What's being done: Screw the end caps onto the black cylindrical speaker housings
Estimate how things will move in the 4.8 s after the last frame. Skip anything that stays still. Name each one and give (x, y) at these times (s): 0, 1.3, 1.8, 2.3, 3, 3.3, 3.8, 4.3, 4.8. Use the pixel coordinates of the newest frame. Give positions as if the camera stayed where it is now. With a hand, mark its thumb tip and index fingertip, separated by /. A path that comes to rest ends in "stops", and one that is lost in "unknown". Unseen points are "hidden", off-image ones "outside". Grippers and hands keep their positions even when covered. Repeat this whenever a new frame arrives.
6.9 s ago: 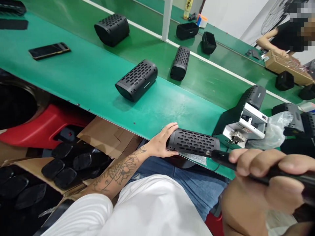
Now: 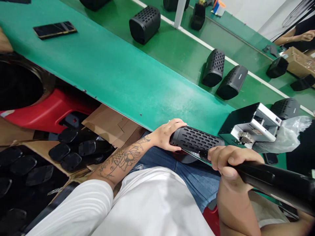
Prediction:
black electric screwdriver: (258, 176) outside outside (249, 182) (228, 170) (230, 168) outside outside (312, 181)
black perforated speaker housing: (197, 141) (201, 143) (201, 143) (200, 143) (197, 142) (197, 142) (192, 142) (197, 143) (196, 135)
left hand: (179, 149)/(187, 125) (183, 153)/(190, 127) (182, 156)/(190, 125) (185, 156)/(192, 126) (186, 153)/(193, 128) (186, 151)/(193, 127) (180, 174)/(184, 160) (193, 154)/(209, 136) (200, 148)/(207, 125)
right hand: (223, 169)/(231, 166) (313, 135)/(312, 141) (310, 142)/(310, 148) (233, 193)/(238, 174) (196, 165)/(207, 165) (189, 162)/(202, 161) outside (307, 134)/(300, 141) (285, 171)/(285, 168)

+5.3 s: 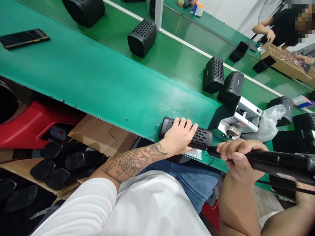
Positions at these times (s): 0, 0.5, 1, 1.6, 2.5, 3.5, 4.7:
black electric screwdriver: (266, 162) (288, 159) (286, 133) (253, 166) (263, 158) hidden (199, 162)
black perforated speaker housing: (186, 134) (185, 135) (189, 138) (187, 137) (187, 138) (190, 140) (186, 139)
left hand: (192, 147)/(195, 124) (192, 149)/(195, 125) (182, 148)/(188, 125) (170, 148)/(172, 122) (172, 150)/(172, 122) (175, 154)/(176, 125) (178, 154)/(179, 124)
right hand: (231, 152)/(240, 156) (267, 146)/(272, 148) (266, 121)/(269, 129) (220, 159)/(225, 157) (232, 150)/(239, 147) unknown

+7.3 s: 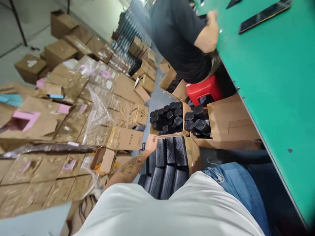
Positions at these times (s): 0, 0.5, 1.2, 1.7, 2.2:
left hand: (163, 137)/(160, 135) (162, 151)/(157, 151) outside unknown

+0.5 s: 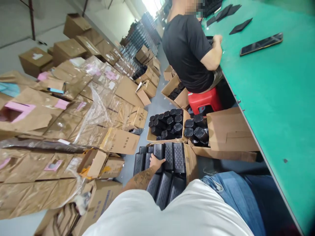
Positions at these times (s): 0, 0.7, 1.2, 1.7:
black perforated speaker housing: (159, 156) outside outside hidden
left hand: (161, 157)/(156, 155) outside outside unknown

